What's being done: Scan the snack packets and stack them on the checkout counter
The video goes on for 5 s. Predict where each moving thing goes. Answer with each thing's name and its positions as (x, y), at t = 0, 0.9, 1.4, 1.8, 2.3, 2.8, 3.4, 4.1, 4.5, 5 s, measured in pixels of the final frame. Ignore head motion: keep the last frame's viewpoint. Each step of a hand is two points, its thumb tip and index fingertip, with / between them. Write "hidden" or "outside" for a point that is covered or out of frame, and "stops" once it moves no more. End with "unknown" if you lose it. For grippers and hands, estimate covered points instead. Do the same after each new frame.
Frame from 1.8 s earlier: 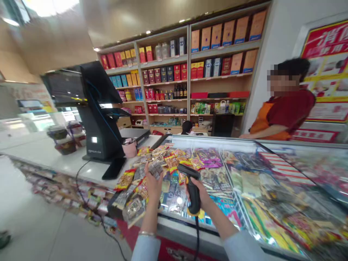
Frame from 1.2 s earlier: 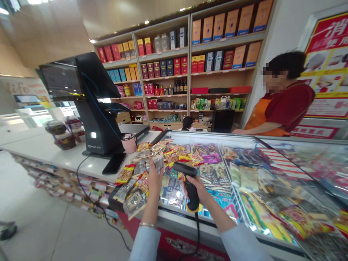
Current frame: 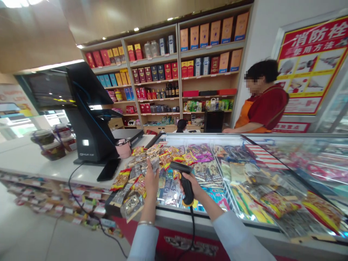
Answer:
black and yellow barcode scanner: (185, 181) (341, 193) outside outside outside outside (274, 178) (191, 176) (185, 183) (184, 183)
grey and tan snack packet: (154, 164) (239, 175) (264, 182) (265, 183) (265, 183) (268, 183) (265, 183) (262, 184) stops
left hand: (158, 168)/(147, 159) (247, 181)/(232, 158) (268, 192)/(268, 180) (270, 192)/(264, 176) (269, 193)/(262, 176) (270, 191)/(262, 175) (198, 165)/(194, 154) (148, 175)/(139, 174) (151, 176)/(141, 171) (158, 175)/(149, 172)
right hand: (182, 173)/(179, 179) (347, 184)/(326, 183) outside outside/(347, 207) outside/(347, 207) outside (277, 172)/(265, 171) (190, 169)/(186, 172) (183, 174)/(180, 181) (183, 174)/(179, 180)

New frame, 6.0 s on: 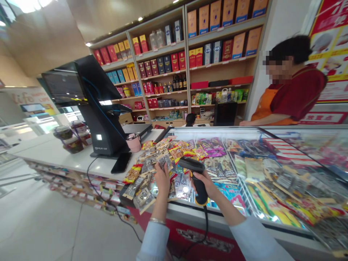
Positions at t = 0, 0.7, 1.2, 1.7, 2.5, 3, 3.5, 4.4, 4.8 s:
black and yellow barcode scanner: (197, 179) (197, 180) (198, 178) (226, 174) outside outside outside (293, 181) (220, 173)
grey and tan snack packet: (163, 164) (164, 162) (164, 161) (165, 157) (293, 180) (297, 183) (297, 184) (293, 184) (291, 184)
left hand: (164, 164)/(159, 161) (164, 164)/(160, 161) (165, 164)/(160, 162) (168, 160)/(157, 156) (296, 186)/(284, 169) (297, 190)/(285, 172) (300, 189)/(283, 172) (197, 165)/(194, 157) (168, 169)/(165, 162)
right hand: (193, 173)/(190, 177) (193, 173)/(191, 177) (194, 172)/(191, 175) (224, 164)/(217, 169) outside outside unknown

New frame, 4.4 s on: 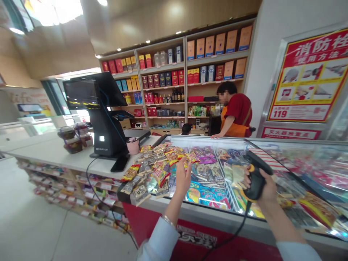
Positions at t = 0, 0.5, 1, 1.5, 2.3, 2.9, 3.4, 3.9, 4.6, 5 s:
black and yellow barcode scanner: (257, 175) (207, 171) (194, 175) (195, 175) (193, 177) stops
left hand: (189, 163)/(187, 157) (164, 168)/(162, 163) (167, 174)/(160, 167) unknown
right hand: (258, 170)/(250, 169) (205, 164)/(202, 167) (193, 167)/(190, 172) (192, 166)/(189, 172) (191, 167)/(187, 175) stops

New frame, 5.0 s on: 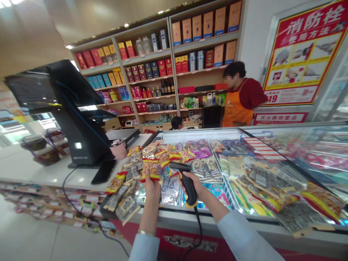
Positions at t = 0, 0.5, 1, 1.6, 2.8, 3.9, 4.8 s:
black and yellow barcode scanner: (187, 183) (187, 182) (187, 183) (187, 183) outside outside outside
yellow and red snack packet: (151, 170) (150, 170) (150, 170) (150, 171) (245, 178) (238, 158) (237, 164)
left hand: (147, 169)/(147, 165) (146, 169)/(147, 165) (145, 169)/(146, 165) (146, 169)/(146, 164) (256, 183)/(248, 171) (247, 157)/(244, 154) (216, 143)/(222, 140)
right hand: (183, 172)/(180, 181) (183, 172)/(180, 180) (183, 171)/(180, 179) (183, 171)/(180, 180) outside/(344, 182) outside outside

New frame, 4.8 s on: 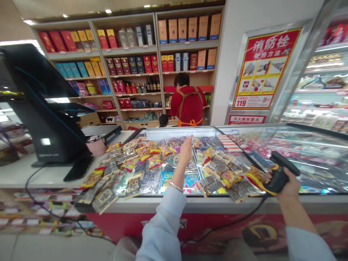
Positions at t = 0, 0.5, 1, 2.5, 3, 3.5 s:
black and yellow barcode scanner: (281, 173) (226, 155) (168, 157) (157, 166) (157, 166) (156, 169)
left hand: (188, 138)/(194, 136) (147, 146)/(154, 141) (122, 157)/(130, 153) (135, 168)/(128, 162) (124, 163)/(127, 162) unknown
right hand: (282, 168)/(275, 166) (227, 150)/(222, 151) (167, 151)/(165, 154) (155, 159)/(153, 164) (154, 159)/(152, 165) (152, 161)/(150, 168)

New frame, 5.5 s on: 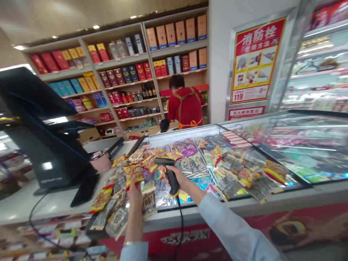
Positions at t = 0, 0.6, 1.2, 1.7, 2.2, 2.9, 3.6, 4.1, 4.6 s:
black and yellow barcode scanner: (170, 175) (261, 164) (297, 168) (299, 170) (305, 170) (213, 164) (180, 167) (179, 169) (178, 170)
yellow and red snack packet: (134, 175) (205, 167) (227, 169) (224, 169) (225, 169) (223, 171) (221, 174) stops
beige snack packet with black lettering: hidden hidden hidden hidden hidden (131, 179) (136, 173) (138, 170) (139, 172)
left hand: (136, 175)/(137, 173) (211, 171)/(201, 161) (235, 176)/(227, 163) (230, 174)/(221, 163) (229, 174)/(221, 164) (154, 172)/(148, 166) unknown
right hand: (167, 166)/(165, 172) (260, 154)/(252, 156) (296, 161)/(288, 162) (300, 162)/(291, 163) (304, 164)/(296, 164) (211, 157)/(207, 160) (177, 161)/(176, 165) (175, 162)/(173, 167) (175, 163)/(173, 168)

